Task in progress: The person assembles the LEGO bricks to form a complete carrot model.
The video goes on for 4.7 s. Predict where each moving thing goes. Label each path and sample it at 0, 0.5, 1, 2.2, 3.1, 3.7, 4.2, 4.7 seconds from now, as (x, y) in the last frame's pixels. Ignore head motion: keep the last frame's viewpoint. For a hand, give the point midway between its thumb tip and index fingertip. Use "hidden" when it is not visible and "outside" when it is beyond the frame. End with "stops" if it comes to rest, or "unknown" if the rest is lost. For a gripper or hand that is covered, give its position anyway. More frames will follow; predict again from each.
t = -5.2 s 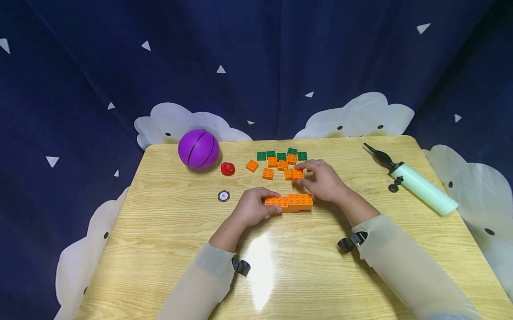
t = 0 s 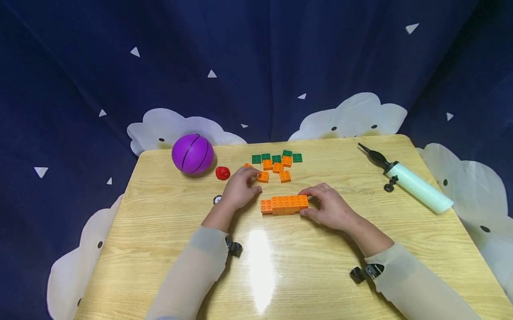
orange square LEGO brick: (263, 177) (264, 177) (265, 183) (261, 192) (264, 208) (266, 207) stops
left hand: (263, 180) (264, 178) (265, 183) (262, 192) (263, 210) (266, 208) (267, 204) (269, 203)

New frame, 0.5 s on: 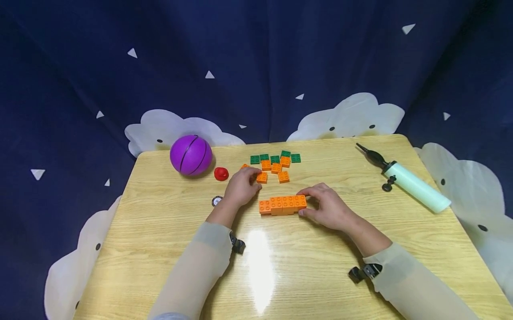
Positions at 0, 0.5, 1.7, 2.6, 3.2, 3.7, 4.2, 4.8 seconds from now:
orange square LEGO brick: (262, 178) (263, 183) (260, 193) (262, 208) (264, 208) (264, 205) stops
left hand: (263, 178) (263, 183) (261, 193) (262, 211) (265, 209) (265, 205) stops

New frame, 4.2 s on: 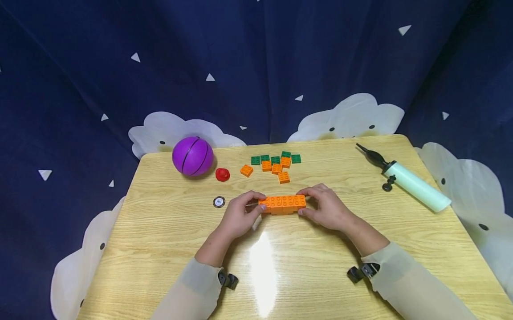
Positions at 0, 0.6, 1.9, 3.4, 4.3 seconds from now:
left hand: (268, 203) (269, 203) (257, 180) (249, 168) (250, 175)

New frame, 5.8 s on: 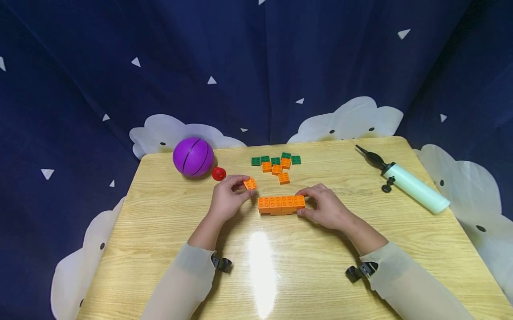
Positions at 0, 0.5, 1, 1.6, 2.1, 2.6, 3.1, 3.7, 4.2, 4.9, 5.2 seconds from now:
orange square LEGO brick: (250, 185) (258, 189) (265, 196) (269, 201) stops
left hand: (254, 186) (261, 189) (268, 196) (273, 200) stops
right hand: (298, 204) (299, 204) (299, 204) (299, 204) (299, 204) (299, 204) (300, 204) (303, 195) (296, 187) (289, 179) (286, 177)

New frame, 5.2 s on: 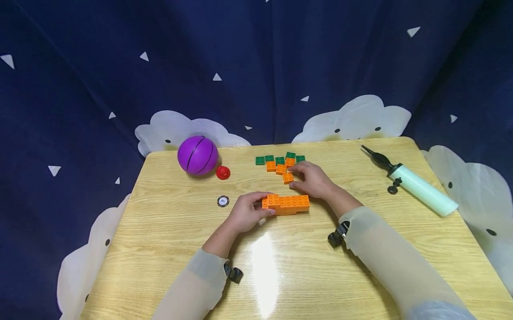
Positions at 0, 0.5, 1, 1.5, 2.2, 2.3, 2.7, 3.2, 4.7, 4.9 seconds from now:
orange square LEGO brick: (288, 178) (289, 179) (292, 182) (292, 181) (287, 190) (286, 192) (285, 198) stops
right hand: (291, 177) (291, 178) (294, 179) (294, 180) (288, 191) (288, 192) (287, 197) (287, 200) (289, 187) (289, 183)

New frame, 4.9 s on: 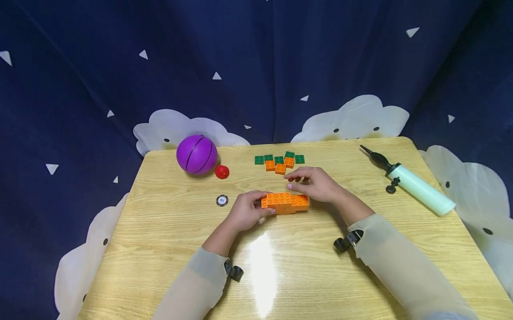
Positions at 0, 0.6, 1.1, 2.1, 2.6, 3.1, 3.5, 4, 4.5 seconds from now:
orange square LEGO brick: (280, 169) (280, 169) (281, 170) (290, 178) (295, 180) (297, 184) (297, 193) (297, 197) (298, 198)
right hand: (289, 182) (286, 175) (284, 173) (293, 180) (297, 180) (299, 185) (298, 192) (298, 198) (298, 199)

